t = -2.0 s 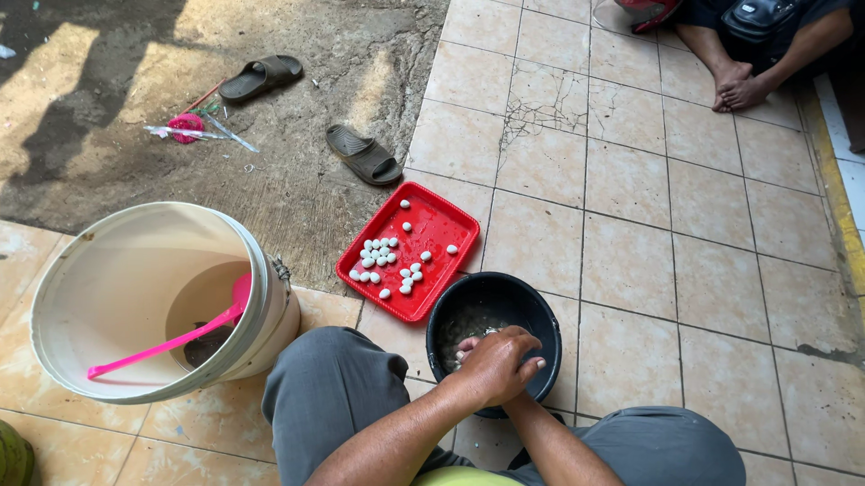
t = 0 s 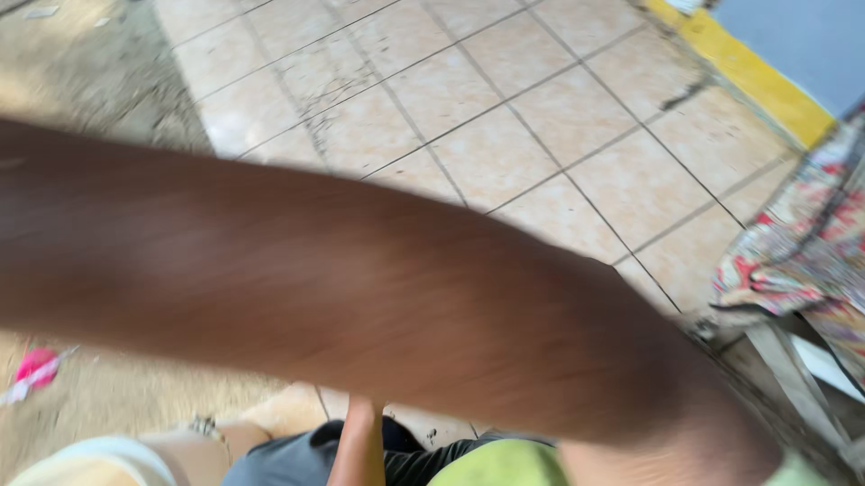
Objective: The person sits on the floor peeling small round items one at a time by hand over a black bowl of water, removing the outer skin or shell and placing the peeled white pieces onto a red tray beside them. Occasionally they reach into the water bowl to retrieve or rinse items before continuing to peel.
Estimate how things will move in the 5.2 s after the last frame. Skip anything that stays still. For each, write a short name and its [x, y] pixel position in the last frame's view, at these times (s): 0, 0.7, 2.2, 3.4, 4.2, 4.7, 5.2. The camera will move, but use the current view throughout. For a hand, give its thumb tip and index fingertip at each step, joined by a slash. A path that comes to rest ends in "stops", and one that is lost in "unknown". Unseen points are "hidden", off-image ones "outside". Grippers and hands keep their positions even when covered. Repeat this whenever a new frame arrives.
left hand: [388, 334]/[383, 322] [393, 310]/[382, 297] [398, 309]/[389, 294] [403, 312]/[397, 301] [381, 308]/[378, 288] [397, 313]/[390, 298] [378, 310]/[379, 293]
right hand: outside [408, 298]/[401, 289] [398, 300]/[393, 292] [398, 303]/[397, 297] [395, 298]/[391, 289] [400, 295]/[394, 286] [407, 290]/[402, 286]

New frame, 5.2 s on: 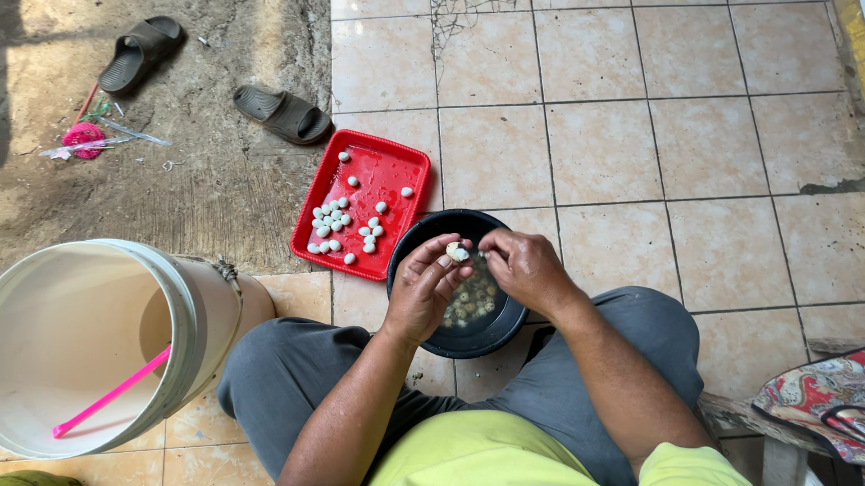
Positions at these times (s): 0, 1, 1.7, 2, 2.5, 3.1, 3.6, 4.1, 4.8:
small quail egg: [457, 252] [470, 264] stops
left hand: [447, 256]/[455, 239] [468, 266]/[471, 253] [463, 263]/[472, 250] [462, 261]/[467, 249] [474, 275]/[470, 260] [459, 261]/[467, 248] [463, 266]/[468, 257] [469, 268]/[472, 261] [463, 267]/[472, 251]
right hand: [486, 252]/[482, 245] [485, 263]/[476, 253] [487, 257]/[486, 252] [492, 253]/[485, 250] [484, 259]/[482, 249] [482, 267]/[479, 252] [485, 264]/[480, 254] [481, 269]/[477, 260] [496, 252]/[488, 248]

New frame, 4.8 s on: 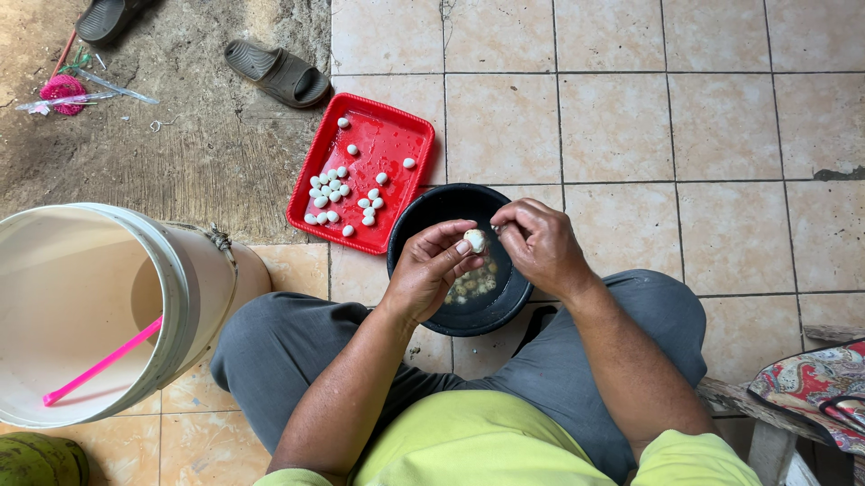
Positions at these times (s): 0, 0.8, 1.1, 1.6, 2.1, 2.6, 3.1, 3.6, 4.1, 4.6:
left hand: [464, 244]/[474, 228] [477, 257]/[479, 238] [479, 259]/[483, 239] [468, 249]/[482, 231] [462, 241]/[469, 228] [470, 248]/[469, 234] [461, 240]/[466, 226] [467, 249]/[468, 229] [467, 250]/[470, 231] [461, 242]/[468, 224]
right hand: [500, 229]/[492, 224] [485, 249]/[485, 238] [492, 245]/[492, 237] [498, 238]/[494, 233] [485, 244]/[485, 231] [489, 242]/[486, 232] [501, 231]/[489, 224] [487, 241]/[487, 230] [493, 242]/[494, 232] [494, 237]/[491, 229]

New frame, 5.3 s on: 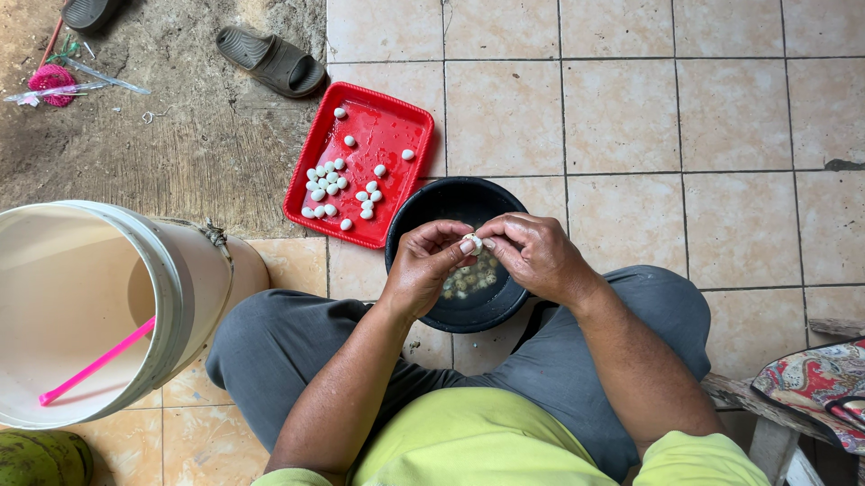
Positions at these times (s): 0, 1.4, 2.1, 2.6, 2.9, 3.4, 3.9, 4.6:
small quail egg: [472, 244] [470, 238] [468, 231] [474, 225] [475, 220] [472, 217] [467, 216] [472, 224]
left hand: [465, 242]/[469, 232] [468, 242]/[466, 226] [461, 231]/[465, 218] [483, 231]/[482, 211] [482, 227]/[479, 207] [478, 222]/[475, 202] [471, 214]/[473, 203] [464, 224]/[471, 211]
right hand: [484, 242]/[480, 234] [482, 241]/[479, 232] [492, 236]/[487, 223] [487, 222]/[482, 215] [489, 214]/[487, 204] [488, 216]/[486, 204] [482, 220]/[476, 213] [487, 220]/[484, 212]

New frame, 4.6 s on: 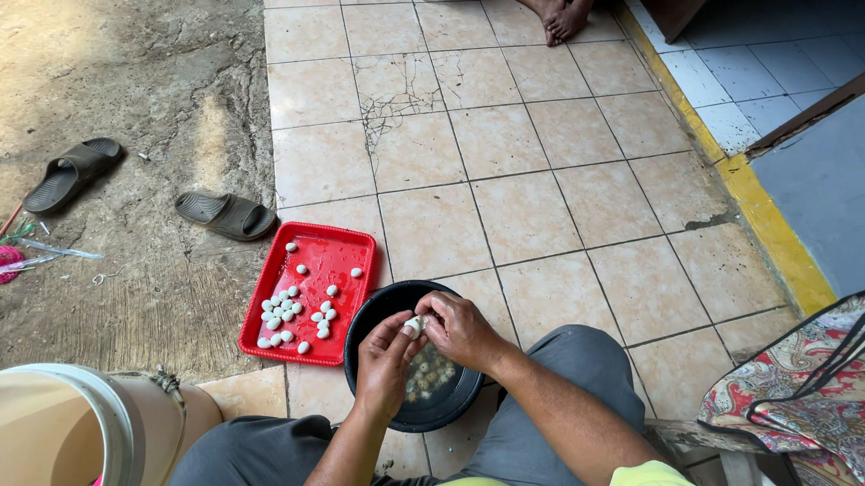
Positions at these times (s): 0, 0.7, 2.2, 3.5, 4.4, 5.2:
small quail egg: [414, 325] [367, 316] [303, 314] stops
left hand: [408, 328]/[412, 315] [369, 318]/[371, 289] [417, 357]/[417, 348] [360, 314]/[358, 314] [396, 315]/[376, 293] [422, 341]/[417, 326]
right hand: [425, 319]/[420, 313] [437, 359]/[427, 363] [440, 371]/[423, 359] [390, 370]/[388, 359] [386, 385]/[386, 380] [387, 368]/[386, 358]

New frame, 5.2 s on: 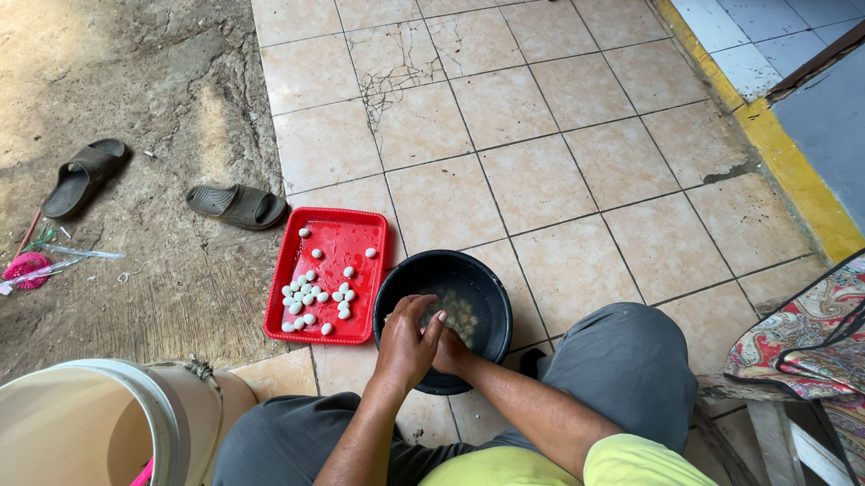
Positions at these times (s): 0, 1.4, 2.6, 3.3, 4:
small quail egg: hidden [427, 291] [424, 296] [437, 303] [438, 305]
left hand: [440, 314]/[434, 301] [422, 302]/[424, 292] [423, 300]/[420, 284] [441, 310]/[439, 294] [431, 306]/[438, 292]
right hand: [407, 344]/[406, 334] [440, 289]/[434, 289] [447, 291]/[444, 288] [446, 299]/[441, 289] [449, 297]/[448, 293]

